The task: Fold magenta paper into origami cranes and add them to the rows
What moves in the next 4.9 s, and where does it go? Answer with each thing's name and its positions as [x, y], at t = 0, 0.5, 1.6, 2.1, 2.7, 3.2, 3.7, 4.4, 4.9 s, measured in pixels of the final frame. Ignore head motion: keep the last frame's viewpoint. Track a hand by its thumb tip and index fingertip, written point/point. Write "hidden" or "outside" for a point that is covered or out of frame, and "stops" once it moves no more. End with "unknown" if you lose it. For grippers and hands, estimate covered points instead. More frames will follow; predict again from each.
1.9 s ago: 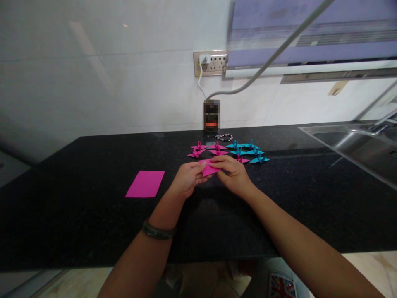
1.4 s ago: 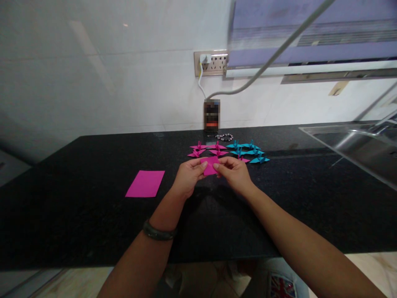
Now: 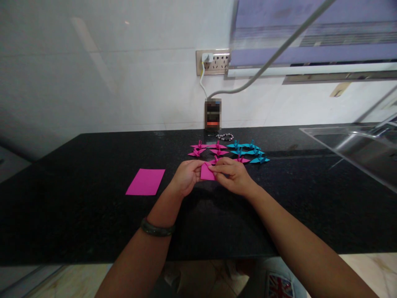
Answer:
folded magenta paper: [208, 172] [208, 170] [208, 172] [211, 174] [213, 169] [213, 176] [207, 165] [211, 162] [211, 162]
left hand: [207, 162]/[210, 165] [210, 163]/[211, 164] [208, 158]/[211, 165] [212, 165]/[210, 167] [211, 163]/[209, 165] [216, 171]/[216, 170] [205, 162]/[206, 162] [211, 163]/[212, 161] [209, 160]/[207, 157]
right hand: [217, 174]/[208, 171] [212, 170]/[214, 168] [214, 171]/[216, 176] [213, 169]/[215, 175] [220, 162]/[218, 167] [216, 167]/[214, 170] [217, 173]/[209, 166] [216, 166]/[214, 168] [214, 165]/[215, 168]

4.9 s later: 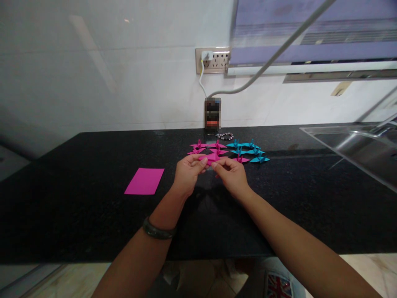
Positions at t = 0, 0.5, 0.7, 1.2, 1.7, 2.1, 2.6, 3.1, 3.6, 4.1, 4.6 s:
folded magenta paper: [210, 161] [209, 169] [208, 169] [207, 170] [210, 177] [211, 171] [211, 171] [211, 173] [213, 173] [214, 169] [212, 169]
left hand: [208, 160]/[207, 156] [209, 162]/[210, 158] [209, 161]/[210, 159] [210, 162]/[211, 160] [215, 168]/[212, 156] [215, 166]/[217, 169] [214, 168]/[216, 171] [214, 168]/[215, 172] [215, 164]/[212, 175] [215, 164]/[217, 168] [217, 168]/[214, 172]
right hand: [213, 164]/[214, 168] [210, 167]/[212, 173] [210, 168]/[212, 174] [208, 172]/[211, 177] [214, 166]/[214, 172] [215, 163]/[215, 163] [216, 163]/[215, 164] [214, 164]/[213, 167] [215, 163]/[216, 166] [219, 159]/[218, 163] [215, 162]/[216, 163]

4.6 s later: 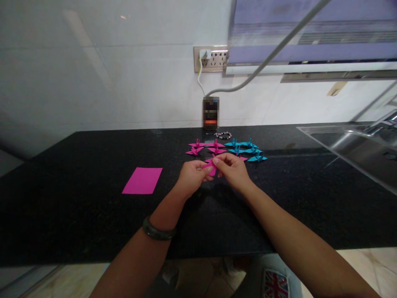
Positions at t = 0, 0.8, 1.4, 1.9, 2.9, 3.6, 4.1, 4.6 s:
left hand: [216, 167]/[212, 171] [215, 167]/[211, 171] [213, 165]/[215, 171] [215, 167]/[213, 170] [210, 162]/[209, 160] [211, 165]/[208, 160] [210, 165]/[209, 161] [210, 162]/[210, 163]
right hand: [214, 161]/[214, 162] [222, 153]/[215, 162] [214, 161]/[216, 166] [215, 159]/[216, 164] [212, 164]/[212, 165] [212, 165]/[213, 162] [215, 165]/[214, 164] [216, 161]/[212, 156]

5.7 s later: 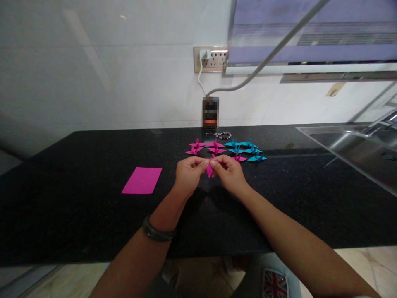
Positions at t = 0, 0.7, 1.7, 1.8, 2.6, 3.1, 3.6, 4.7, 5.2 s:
left hand: [210, 162]/[209, 163] [211, 160]/[210, 162] [206, 156]/[211, 162] [206, 157]/[211, 161] [212, 164]/[209, 159] [210, 165]/[210, 162] [212, 163]/[210, 162] [213, 163]/[211, 165] [217, 170]/[216, 176]

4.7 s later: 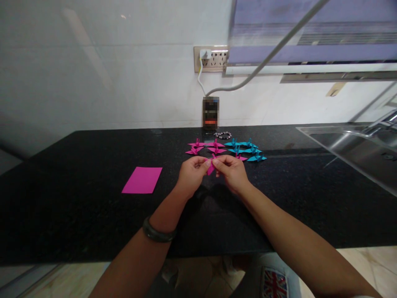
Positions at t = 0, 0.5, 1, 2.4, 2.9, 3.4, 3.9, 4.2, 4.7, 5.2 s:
folded magenta paper: [210, 168] [211, 171] [210, 162] [208, 163] [208, 160] [208, 160] [208, 162] stops
left hand: [213, 163]/[211, 165] [217, 170]/[216, 176] [215, 165]/[212, 169] [211, 163]/[210, 160] [205, 160]/[206, 157] [205, 158]/[205, 159] [204, 158]/[206, 160] stops
right hand: [214, 161]/[214, 165] [212, 165]/[215, 169] [214, 160]/[216, 165] [212, 164]/[211, 165] [212, 163]/[214, 169] [213, 165]/[213, 169] [215, 160]/[213, 161] [214, 161]/[212, 164] [215, 162]/[210, 163] [215, 163]/[210, 157]

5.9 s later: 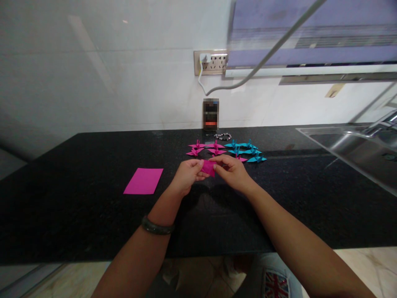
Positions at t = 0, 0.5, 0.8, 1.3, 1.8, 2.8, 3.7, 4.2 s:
folded magenta paper: [208, 168] [216, 167] [216, 165] [215, 166] [213, 168] [217, 168] [214, 168] [213, 169]
left hand: [206, 162]/[208, 166] [215, 172]/[215, 172] [213, 169]/[214, 169] [211, 169]/[214, 164] [211, 168]/[212, 162] [212, 163]/[214, 169] [210, 160]/[211, 167] [213, 164]/[213, 165]

